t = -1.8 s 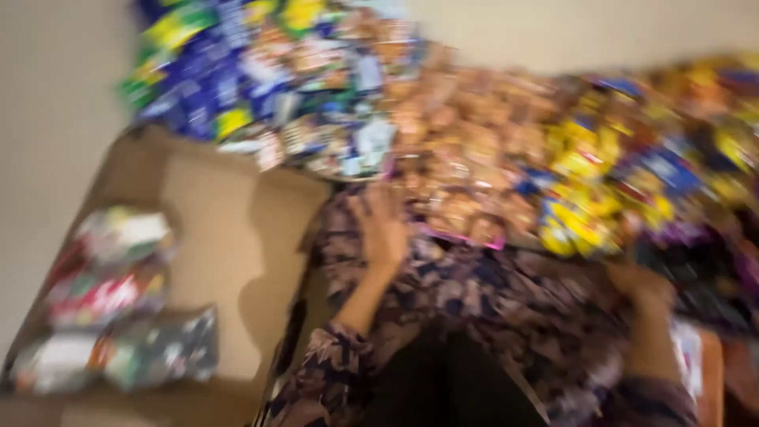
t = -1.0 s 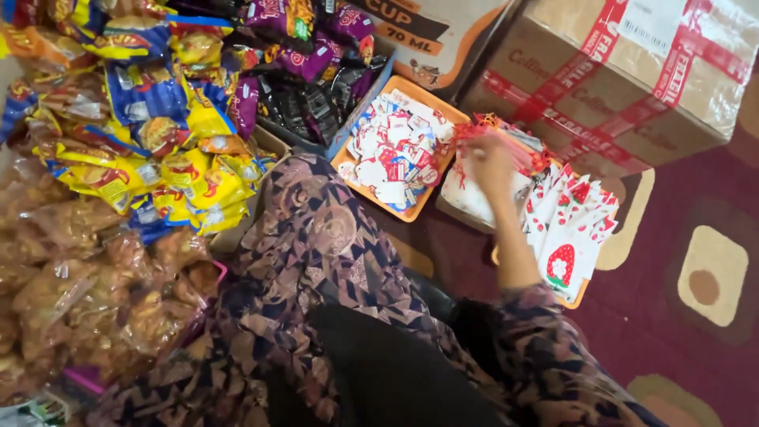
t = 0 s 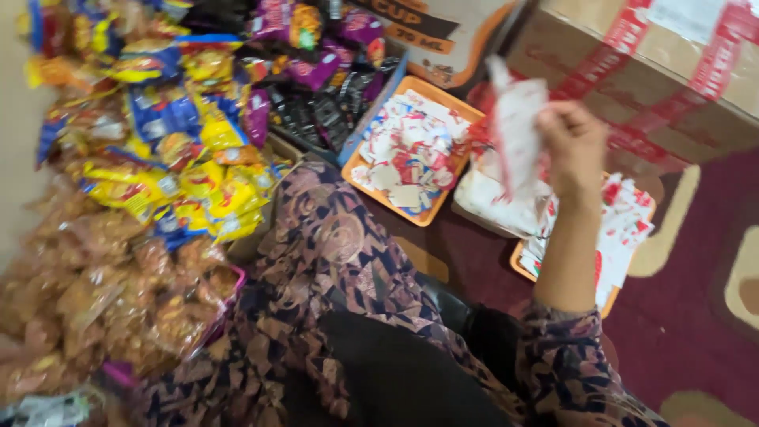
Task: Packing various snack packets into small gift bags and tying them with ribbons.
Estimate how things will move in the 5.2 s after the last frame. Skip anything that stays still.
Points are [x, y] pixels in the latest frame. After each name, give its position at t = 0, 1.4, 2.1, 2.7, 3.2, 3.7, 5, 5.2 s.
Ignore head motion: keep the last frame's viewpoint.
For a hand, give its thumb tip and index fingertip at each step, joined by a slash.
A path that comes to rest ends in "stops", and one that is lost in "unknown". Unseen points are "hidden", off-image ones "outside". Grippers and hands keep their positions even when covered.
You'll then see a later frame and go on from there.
translucent gift bag with red drawstring: [517, 133] [321, 259] [320, 258] [236, 210] [234, 188] [292, 171] [252, 173] [246, 172]
purple snack packet: hidden hidden hidden [303, 35] [303, 35] [303, 35] [333, 197] [329, 203]
left hand: [125, 393]/[116, 383] [335, 284]/[329, 277] [326, 292]/[329, 286] [229, 232]/[231, 235] [222, 225]/[225, 205] [276, 202]/[266, 166] [278, 218]/[278, 183] [276, 216]/[278, 194]
right hand: [533, 118]/[537, 115] [339, 253]/[342, 247] [350, 275]/[348, 274] [264, 201]/[233, 198] [261, 185]/[241, 186] [322, 169]/[308, 159] [326, 207]/[317, 188] [318, 205]/[302, 196]

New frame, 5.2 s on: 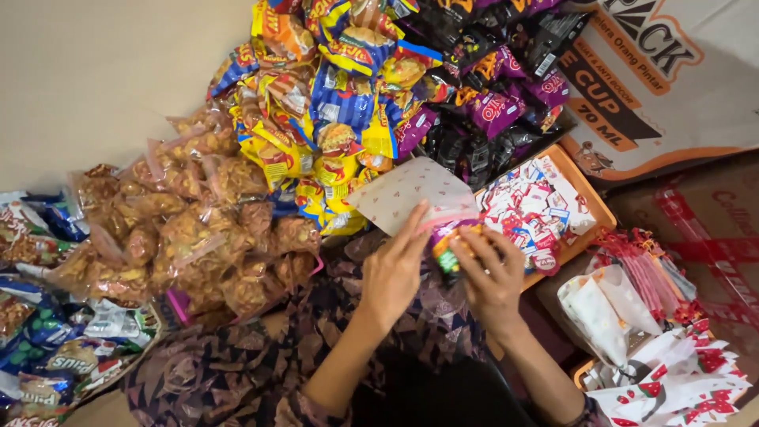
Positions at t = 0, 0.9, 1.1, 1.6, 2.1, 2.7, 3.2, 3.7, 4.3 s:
translucent gift bag with red drawstring: [413, 196] [384, 230] [368, 239] [359, 190] [349, 201] [365, 235] [328, 273] [198, 315] [66, 413]
purple snack packet: [451, 246] hidden hidden [363, 188] hidden hidden hidden [238, 317] hidden
blue and yellow snack packet: [359, 51] [359, 51] [359, 51] [358, 37] [402, 219] [361, 241] hidden hidden hidden
left hand: [419, 251]/[433, 232] [380, 281]/[391, 251] [357, 275]/[359, 233] [347, 217]/[332, 166] [379, 249]/[354, 188] [389, 281]/[404, 232] [328, 299]/[344, 248] [180, 365]/[183, 347] outside
right hand: [460, 257]/[453, 243] [391, 285]/[384, 281] [390, 227]/[382, 223] [371, 48]/[345, 39] [425, 205]/[420, 197] [393, 253]/[387, 236] [333, 286]/[329, 277] [239, 339]/[185, 328] [112, 331]/[106, 318]

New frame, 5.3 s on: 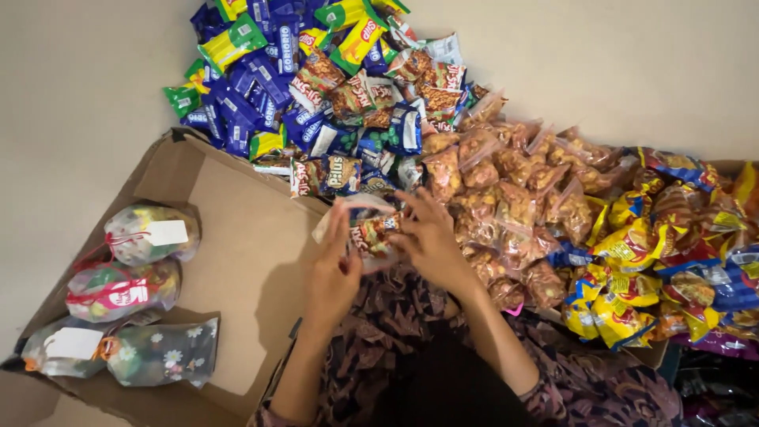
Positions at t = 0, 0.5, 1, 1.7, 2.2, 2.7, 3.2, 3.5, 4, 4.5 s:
translucent gift bag with red drawstring: [362, 235] [346, 217] [333, 193] [343, 212] [515, 393] outside [497, 421] [501, 394] [512, 421] [502, 412]
brown and white snack packet: [375, 232] [348, 213] [335, 191] hidden hidden hidden hidden hidden hidden hidden
yellow and green Siip packet: [268, 144] [268, 144] [271, 132] [323, 239] [489, 385] [535, 424] [489, 407] [494, 388] [511, 406] [505, 399]
left hand: [355, 252]/[352, 209] [290, 199]/[291, 172] [279, 148]/[268, 130] [314, 230]/[317, 212] [478, 376]/[487, 357] [494, 420]/[533, 388] [479, 406]/[519, 387] [470, 392]/[483, 380] [474, 396]/[473, 397] [451, 369]/[448, 377]
right hand: [387, 239]/[396, 237] [354, 213]/[361, 199] [339, 189]/[347, 163] [343, 227]/[348, 194] [488, 392]/[492, 378] outside [499, 387]/[499, 381] [509, 391]/[512, 377] outside outside/[552, 426]

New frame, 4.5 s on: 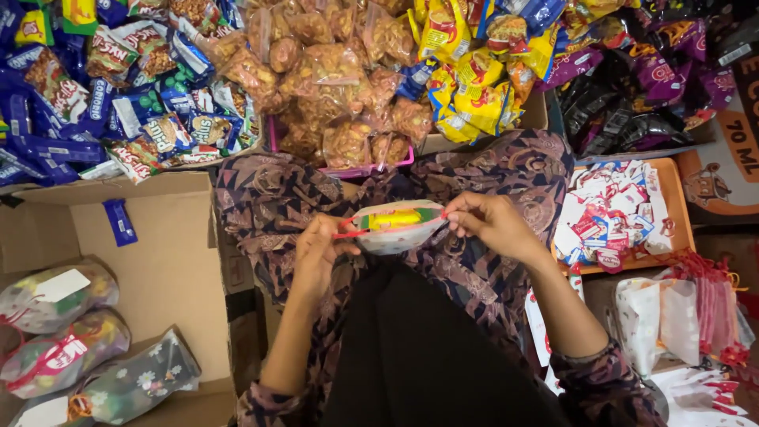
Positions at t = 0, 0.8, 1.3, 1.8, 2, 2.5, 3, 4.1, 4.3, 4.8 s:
translucent gift bag with red drawstring: [396, 230] [395, 222] [401, 223] [461, 247] [546, 308] [525, 303] [528, 299] [509, 282] [506, 275] [503, 277]
small paper gift tag: hidden hidden hidden hidden hidden hidden [587, 224] [555, 227] hidden hidden
left hand: [333, 224]/[338, 233] [282, 234]/[266, 207] [340, 255]/[318, 219] [466, 282]/[454, 219] [491, 289]/[502, 276] [536, 252]/[546, 257] [537, 253]/[543, 255] [516, 235]/[524, 229] [521, 236]/[525, 230] [513, 232]/[518, 224]
right hand: [449, 218]/[443, 216] [494, 199]/[494, 196] [530, 212]/[525, 210] [495, 270]/[481, 271] [625, 258]/[604, 250] [607, 221]/[610, 215] [549, 240]/[564, 228] [567, 215]/[558, 202] [548, 210]/[552, 196] [528, 244]/[532, 211]

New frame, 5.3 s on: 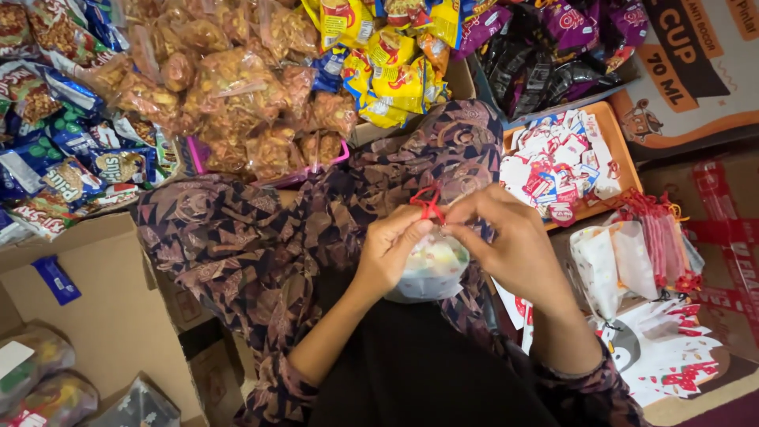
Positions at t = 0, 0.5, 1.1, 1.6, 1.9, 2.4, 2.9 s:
translucent gift bag with red drawstring: [429, 266] [432, 266] [443, 271] [435, 271] [431, 276] [418, 255] [420, 261]
left hand: [429, 222]/[441, 214] [422, 230]/[442, 224] [438, 244]/[441, 246] [434, 247]/[428, 234] [453, 277]/[454, 243] [328, 228]/[344, 256] [427, 278]/[426, 243]
right hand: [443, 229]/[442, 219] [480, 198]/[476, 179] [443, 219]/[428, 223] [444, 235]/[449, 254] [455, 249]/[460, 270] [486, 242]/[470, 242] [508, 221]/[496, 225]

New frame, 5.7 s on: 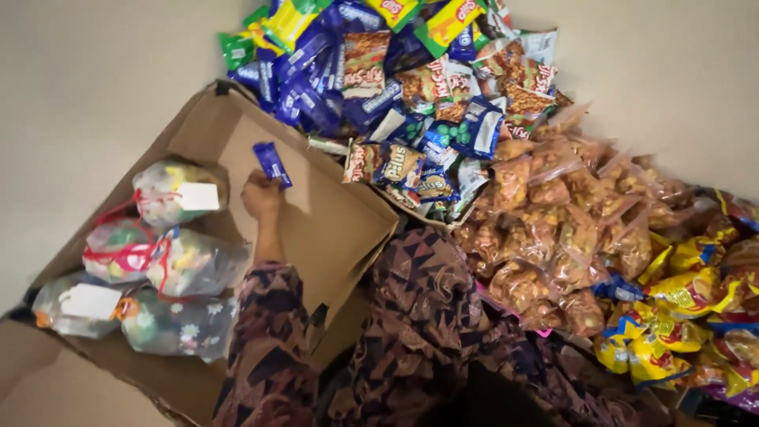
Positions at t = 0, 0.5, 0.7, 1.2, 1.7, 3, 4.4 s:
small blue biscuit packet: [272, 165] [291, 113] [300, 132] [300, 132] [300, 132] hidden hidden
slim blue and white packet: [328, 146] [328, 146] [328, 146] [297, 160] [328, 180] hidden hidden
left hand: [278, 179]/[266, 178] [293, 145]/[287, 144] [283, 163]/[282, 156] [284, 158]/[283, 169] [323, 180]/[327, 197] outside outside

